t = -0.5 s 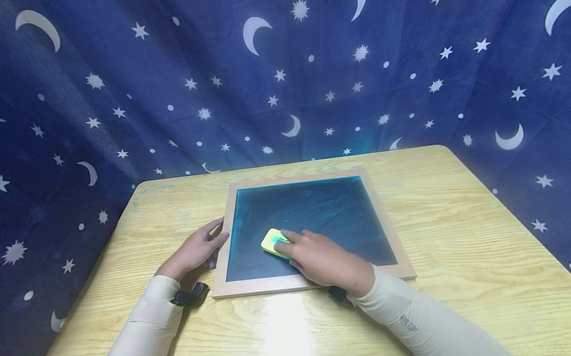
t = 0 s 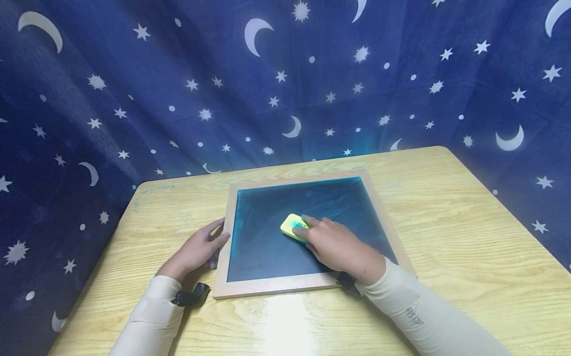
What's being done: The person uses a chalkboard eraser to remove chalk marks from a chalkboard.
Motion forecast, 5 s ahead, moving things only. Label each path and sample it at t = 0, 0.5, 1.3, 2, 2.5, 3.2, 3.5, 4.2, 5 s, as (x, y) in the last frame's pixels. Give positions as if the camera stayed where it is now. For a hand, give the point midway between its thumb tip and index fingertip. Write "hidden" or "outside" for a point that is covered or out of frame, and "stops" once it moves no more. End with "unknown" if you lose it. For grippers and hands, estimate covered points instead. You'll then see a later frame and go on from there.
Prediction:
yellow chalkboard eraser: (295, 228) (313, 214) (279, 240) (307, 212) (312, 209) (277, 246) (277, 246) (292, 232) (348, 199)
right hand: (301, 241) (320, 224) (287, 253) (312, 222) (317, 219) (287, 258) (286, 259) (299, 240) (354, 208)

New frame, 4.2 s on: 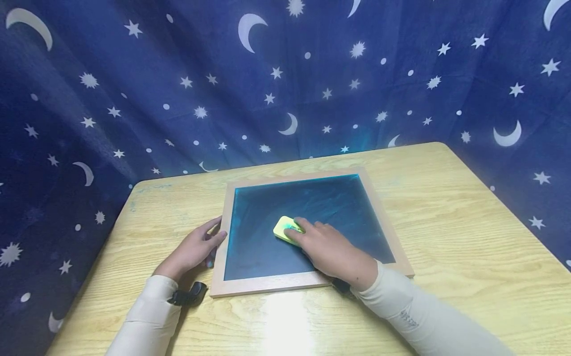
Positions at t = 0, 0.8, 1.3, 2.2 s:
yellow chalkboard eraser: (288, 230) (345, 197) (353, 185) (393, 185)
left hand: (226, 225) (226, 225) (226, 225) (200, 217)
right hand: (296, 239) (351, 206) (359, 190) (397, 192)

